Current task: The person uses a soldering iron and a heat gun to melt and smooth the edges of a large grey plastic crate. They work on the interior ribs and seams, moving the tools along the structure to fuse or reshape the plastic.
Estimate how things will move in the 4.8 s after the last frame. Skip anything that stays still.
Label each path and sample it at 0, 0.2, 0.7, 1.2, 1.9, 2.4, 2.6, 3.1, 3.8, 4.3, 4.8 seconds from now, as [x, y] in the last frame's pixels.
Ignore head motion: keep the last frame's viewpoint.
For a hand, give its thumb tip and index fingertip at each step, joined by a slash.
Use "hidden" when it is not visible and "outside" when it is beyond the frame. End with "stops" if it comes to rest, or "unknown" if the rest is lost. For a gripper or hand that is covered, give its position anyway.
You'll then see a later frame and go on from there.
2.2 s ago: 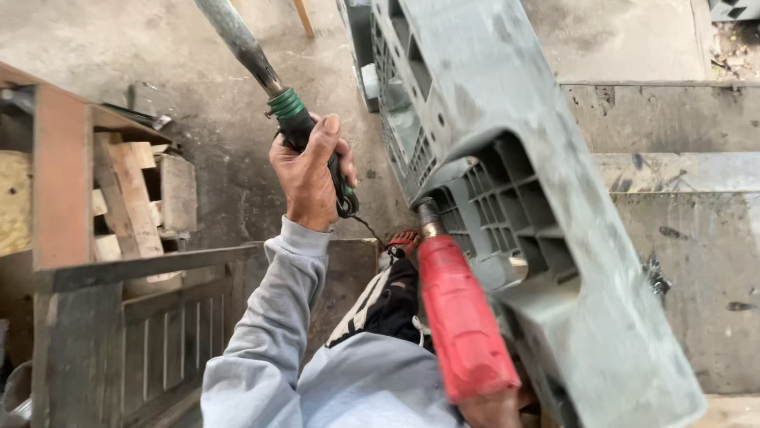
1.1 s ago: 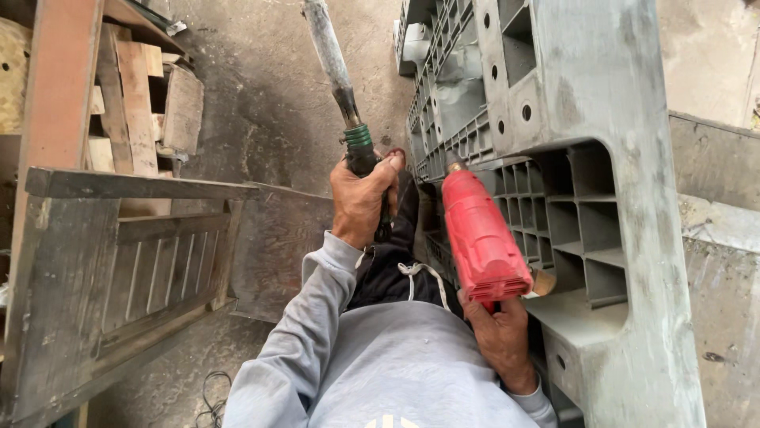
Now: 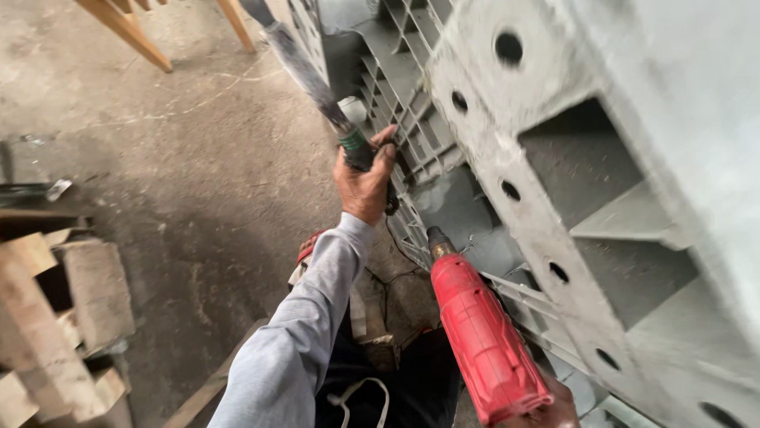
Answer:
green-handled soldering iron: [337, 121] [348, 110] [345, 117] [308, 158] [311, 178] [293, 238] [311, 262] [329, 280] [337, 263] [332, 217] [334, 215]
red heat gun: [484, 333] [490, 332] [509, 332] [498, 361] [451, 372] [431, 342] [434, 337] [433, 332] stops
left hand: [389, 146]/[375, 136] [395, 140]/[386, 136] [395, 152]/[385, 147] [365, 188]/[354, 182] [360, 211]/[348, 198] [345, 272]/[346, 253] [353, 296]/[343, 294] [349, 313]/[337, 313] [365, 293]/[354, 292] [377, 240]/[359, 234] [388, 247]/[366, 229]
right hand: [505, 364]/[511, 354] [516, 358]/[521, 346] [540, 371]/[544, 352] [543, 393]/[544, 365] [426, 421]/[436, 403] [410, 392]/[404, 370] [408, 387]/[399, 366] [403, 380]/[396, 363] [407, 379]/[404, 360] [409, 375]/[409, 352] [409, 375]/[407, 354]

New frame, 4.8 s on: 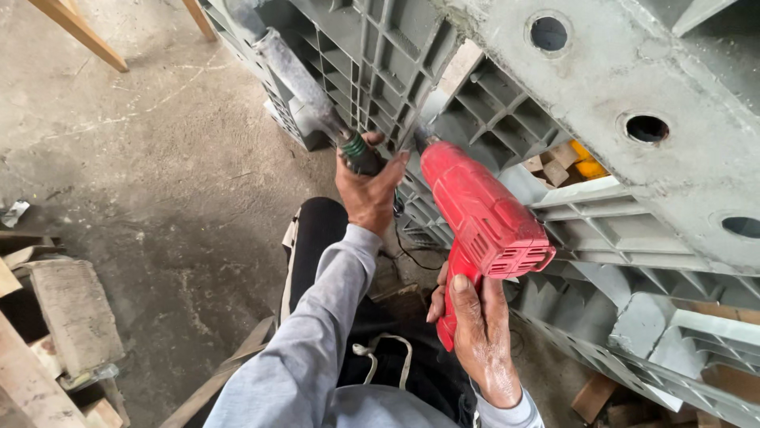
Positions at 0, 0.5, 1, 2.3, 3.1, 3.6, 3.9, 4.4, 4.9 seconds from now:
green-handled soldering iron: [335, 126] [345, 124] [320, 190] [351, 180] [358, 176] stops
red heat gun: [482, 216] [484, 215] [484, 214] [486, 214] [489, 208] [490, 187] stops
left hand: [403, 155]/[374, 140] [403, 156]/[380, 144] [368, 219]/[355, 220] [375, 215]/[359, 215] stops
right hand: [461, 276]/[451, 260] [462, 274]/[455, 253] [462, 274]/[456, 249] [464, 277]/[454, 261] [468, 268]/[461, 246] [477, 252]/[469, 231] stops

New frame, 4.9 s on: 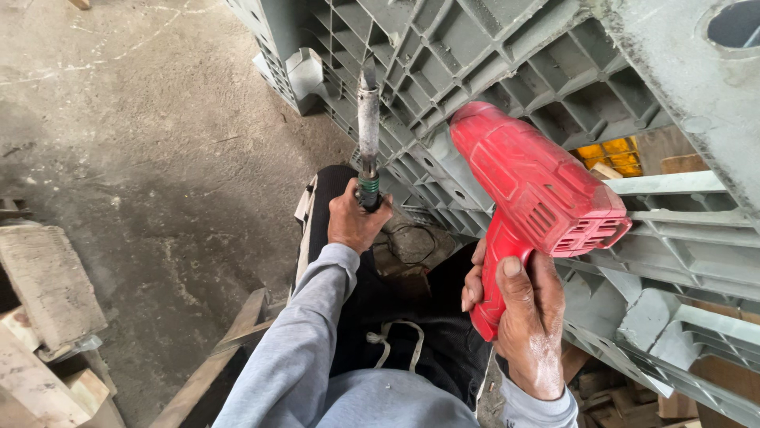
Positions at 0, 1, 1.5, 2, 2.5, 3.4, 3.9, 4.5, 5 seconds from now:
green-handled soldering iron: [368, 157] [369, 166] [367, 189] [388, 219] [381, 221] [401, 222] [403, 219] [403, 222] [401, 226]
red heat gun: [531, 188] [529, 194] [518, 199] [524, 204] [529, 217] [525, 223] [526, 219] [542, 198] [549, 195]
left hand: [391, 199]/[369, 196] [397, 210]/[380, 206] [385, 238]/[371, 233] [399, 266]/[387, 258] [389, 271]/[373, 255] [413, 277]/[397, 277] [414, 270]/[402, 266] [411, 277]/[396, 270] [410, 276]/[398, 274]
right hand: [513, 258]/[499, 232] [509, 262]/[489, 237] [493, 267]/[479, 244] [499, 273]/[493, 249] [509, 284]/[494, 258] [506, 289]/[490, 267] [505, 287]/[493, 259] [529, 275]/[507, 246] [539, 274]/[513, 244]

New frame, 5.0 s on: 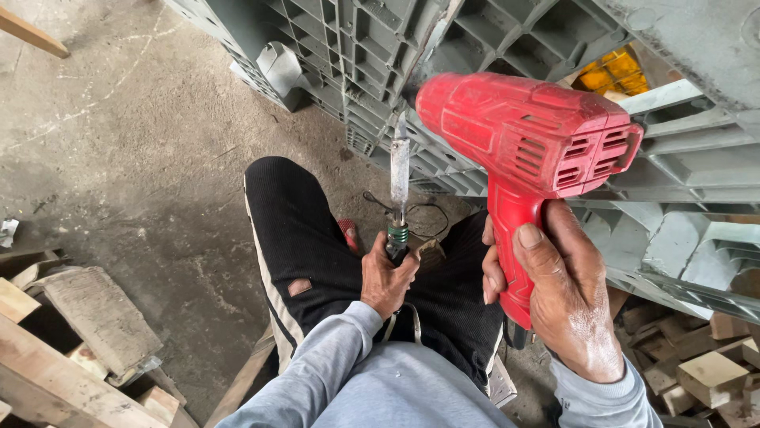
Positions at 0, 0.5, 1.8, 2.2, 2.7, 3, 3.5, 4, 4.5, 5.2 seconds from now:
green-handled soldering iron: [399, 202] [397, 200] [403, 197] [403, 196] [404, 194] [404, 194] [399, 187] stops
red heat gun: [522, 140] [520, 136] [521, 124] [523, 111] [526, 110] [527, 106] [539, 94] stops
right hand: [525, 225]/[498, 199] [524, 220]/[497, 199] [524, 208]/[498, 189] [526, 197]/[498, 180] [530, 194]/[502, 177] [531, 192]/[503, 172] [531, 201]/[521, 141] [529, 199]/[525, 136] [532, 196]/[532, 133] [532, 197]/[535, 130]

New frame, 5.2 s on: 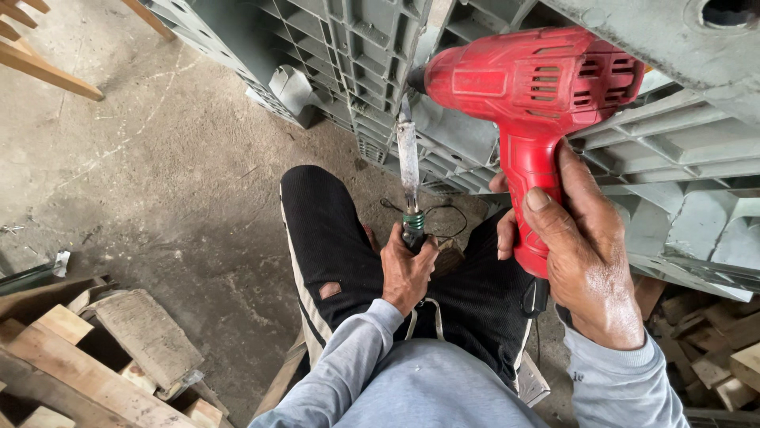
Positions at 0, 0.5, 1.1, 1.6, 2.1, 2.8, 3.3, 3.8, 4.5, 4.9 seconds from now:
red heat gun: [532, 89] [529, 91] [529, 93] [528, 92] [527, 99] [529, 93] [524, 100] [519, 101] [515, 101] [523, 94]
left hand: [434, 239]/[424, 238] [435, 239]/[424, 239] [435, 239]/[426, 238] [434, 239]/[425, 239] [435, 237]/[425, 236] [439, 237]/[429, 236] [449, 239]/[437, 240] stops
right hand: [532, 190]/[532, 125] [534, 191]/[526, 136] [535, 189]/[523, 143] [536, 188]/[528, 130] [535, 191]/[524, 141] [540, 192]/[531, 141] [531, 197]/[522, 150] [521, 200]/[520, 146] [518, 201]/[515, 149] [523, 196]/[514, 150]

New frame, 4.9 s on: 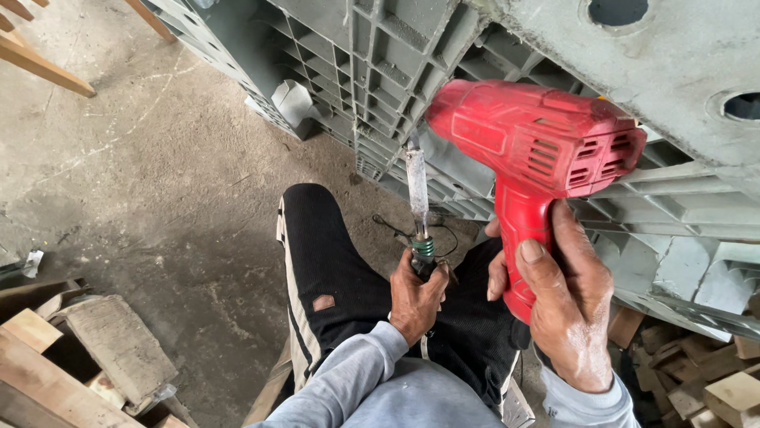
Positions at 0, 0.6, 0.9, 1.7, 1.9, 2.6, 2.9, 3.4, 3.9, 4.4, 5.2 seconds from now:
red heat gun: [532, 140] [530, 132] [524, 130] stops
right hand: [529, 239]/[520, 191] [523, 229]/[518, 181] [522, 222]/[518, 172] [519, 219]/[518, 162] [519, 219]/[517, 165] [520, 218]/[518, 166] [521, 217]/[521, 163] [521, 216]/[522, 161] [521, 216]/[523, 157] [514, 220]/[516, 163] [516, 219]/[522, 158]

